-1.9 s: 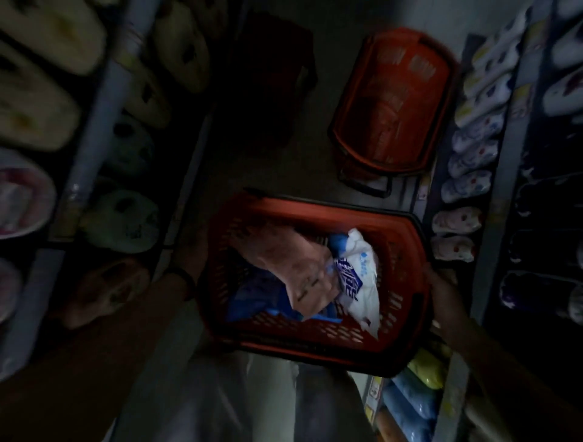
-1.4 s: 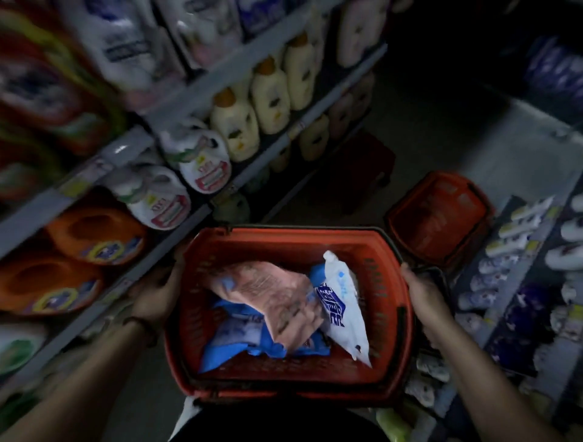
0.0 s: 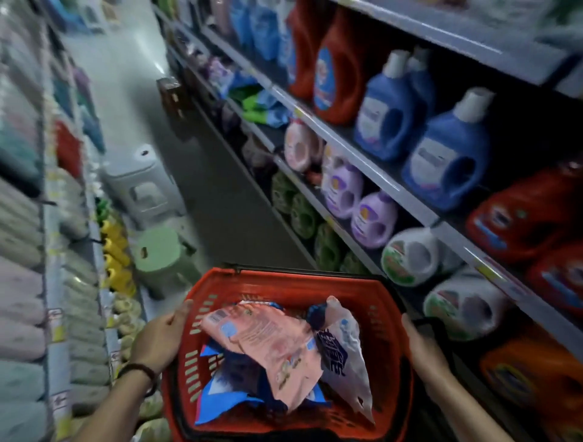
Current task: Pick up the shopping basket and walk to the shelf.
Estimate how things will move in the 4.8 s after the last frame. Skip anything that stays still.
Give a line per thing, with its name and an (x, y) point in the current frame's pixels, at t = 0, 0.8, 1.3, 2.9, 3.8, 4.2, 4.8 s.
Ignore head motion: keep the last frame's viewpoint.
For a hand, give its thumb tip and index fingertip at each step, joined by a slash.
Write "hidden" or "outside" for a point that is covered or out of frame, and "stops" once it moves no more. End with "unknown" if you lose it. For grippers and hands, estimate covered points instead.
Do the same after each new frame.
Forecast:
red shopping basket: (288, 355) (212, 201) (187, 144) (188, 84) (198, 126) stops
left hand: (189, 300)/(190, 329) (132, 188)/(139, 216) (119, 132)/(124, 157) (176, 57)/(169, 69) unknown
right hand: (404, 307)/(399, 327) (273, 150)/(279, 172) (235, 106)/(248, 128) (224, 101)/(224, 110) (217, 137)/(217, 144) unknown

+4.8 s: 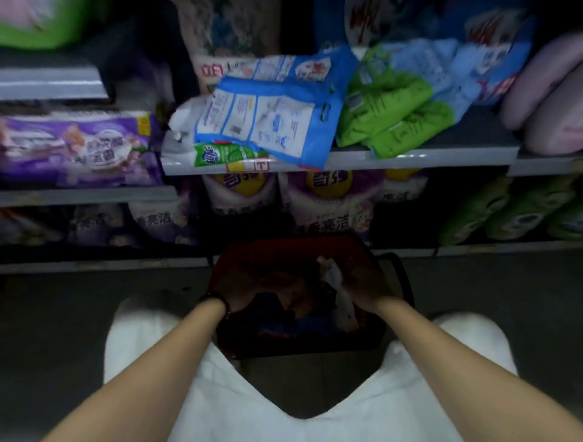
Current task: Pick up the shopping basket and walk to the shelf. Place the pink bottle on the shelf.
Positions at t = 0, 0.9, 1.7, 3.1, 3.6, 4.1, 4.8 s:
left hand: (275, 279)/(269, 269) outside outside outside outside unknown
right hand: (337, 276)/(342, 270) outside outside outside outside outside outside

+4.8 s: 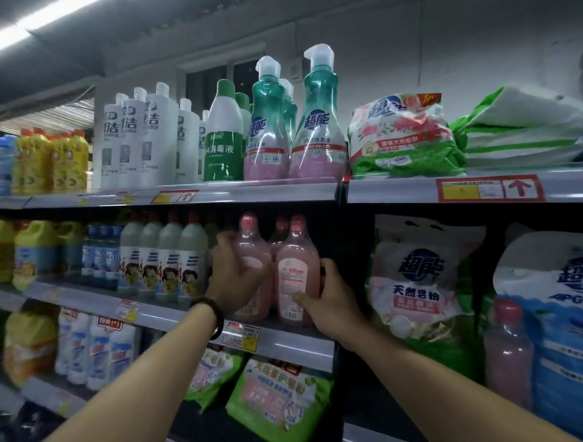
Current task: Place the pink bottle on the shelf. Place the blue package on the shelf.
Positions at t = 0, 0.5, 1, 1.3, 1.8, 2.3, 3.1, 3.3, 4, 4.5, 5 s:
pink bottle: (251, 271) (235, 267) (234, 268) (234, 268) (234, 268) (234, 268) (234, 268) (234, 268) (234, 268) (234, 268) hidden
pink bottle: (297, 272) (277, 269) (280, 259) (275, 270) (275, 270) (275, 270) (275, 270) (275, 270) (275, 270) (275, 270) hidden
pink bottle: (507, 360) (507, 360) (507, 360) (507, 360) (507, 353) (450, 317) (324, 273) (317, 274) (323, 275) stops
blue and white detergent pouch: (551, 328) (551, 328) (551, 328) (551, 328) (551, 328) (551, 328) (551, 328) (551, 328) (551, 328) (578, 334) (573, 338)
left hand: (273, 264)/(240, 238) (253, 259)/(227, 231) (307, 303)/(294, 271) (450, 388)/(435, 353) (553, 411)/(502, 366) (460, 344)/(438, 310) (319, 344)/(293, 307) (311, 353)/(295, 312) (374, 372)/(361, 331) outside/(530, 347) outside/(539, 348)
right hand: (293, 294)/(309, 264) (271, 293)/(288, 265) (319, 300)/(328, 285) (477, 360)/(489, 342) (548, 421)/(525, 388) (459, 355)/(456, 320) (322, 296)/(333, 285) (319, 300)/(329, 284) (472, 346)/(479, 335) outside outside

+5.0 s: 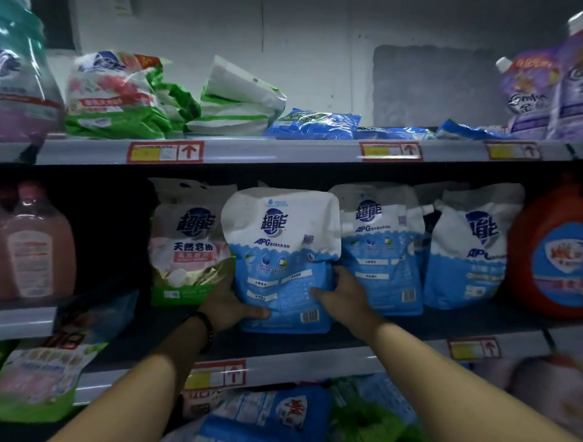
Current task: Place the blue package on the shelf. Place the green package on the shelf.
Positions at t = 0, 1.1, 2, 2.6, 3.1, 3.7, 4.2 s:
blue and white detergent pouch: (281, 260) (435, 257) (491, 257) (491, 251) stops
green and light blue detergent bag: (373, 410) (373, 410) (373, 410) (373, 410) (377, 421) (376, 427) outside
left hand: (271, 318)/(254, 271) (442, 281)/(408, 281) (487, 274)/(459, 264) (424, 427)/(424, 420) outside outside outside
right hand: (311, 289)/(322, 273) (431, 287)/(462, 264) (487, 283)/(513, 246) (439, 402)/(446, 405) (370, 425)/(380, 432) (364, 414)/(376, 417) outside

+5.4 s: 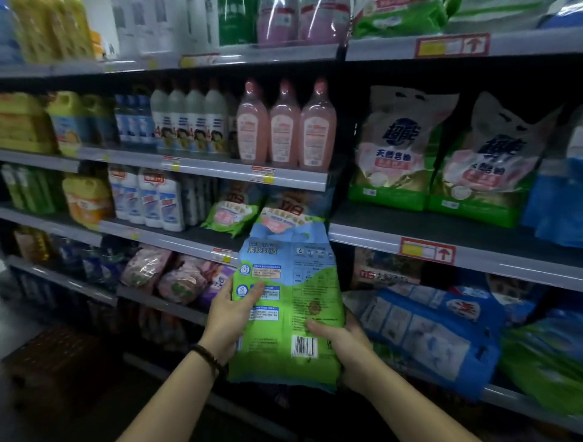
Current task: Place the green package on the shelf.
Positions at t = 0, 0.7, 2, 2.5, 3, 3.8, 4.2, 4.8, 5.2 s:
green and light blue detergent bag: (287, 305) (233, 227) (222, 217) stops
green and light blue detergent bag: (547, 365) (547, 365) (547, 365) (547, 365) (547, 365) (558, 363) outside outside (467, 329)
left hand: (265, 288)/(260, 275) (225, 244)/(216, 226) (303, 279)/(301, 268) (480, 377)/(478, 365) outside/(570, 401) (569, 403)/(563, 376) outside/(541, 360) (581, 390)/(559, 379) (439, 330)/(431, 321)
right hand: (305, 328)/(314, 310) (235, 232)/(242, 220) (298, 262)/(300, 259) (500, 374)/(504, 377) outside (581, 360)/outside outside outside (546, 342)/(520, 327)

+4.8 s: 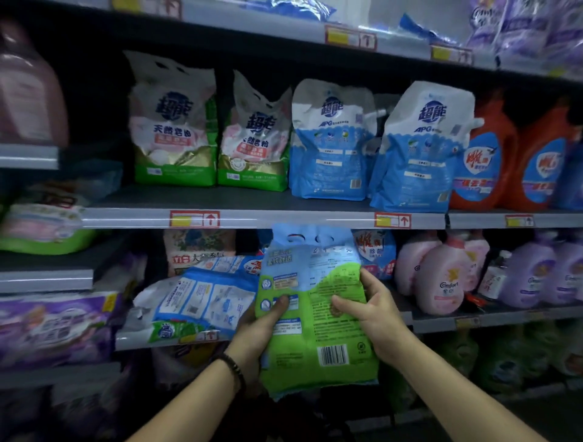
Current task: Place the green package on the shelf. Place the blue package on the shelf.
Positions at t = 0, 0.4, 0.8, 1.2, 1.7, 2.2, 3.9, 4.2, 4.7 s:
green and light blue detergent bag: (314, 310) (214, 281) (83, 301) (1, 293) (6, 233) (27, 221) (34, 222) stops
blue detergent bag with white label: (208, 303) (208, 303) (208, 303) (208, 303) (208, 303) (208, 303) (208, 303) (208, 303) (237, 291)
left hand: (290, 299)/(288, 297) (174, 288)/(177, 282) (22, 301)/(25, 296) outside (28, 281)/outside (39, 254)/(31, 216) (227, 334)/(225, 320) (230, 334)/(226, 319) (183, 298)/(209, 306)
right hand: (332, 304)/(336, 280) (244, 270)/(245, 265) (117, 289)/(118, 286) (37, 270)/(42, 263) (37, 211)/(45, 211) (28, 234)/(82, 215) (249, 337)/(247, 341) (240, 314)/(240, 316) (277, 274)/(273, 274)

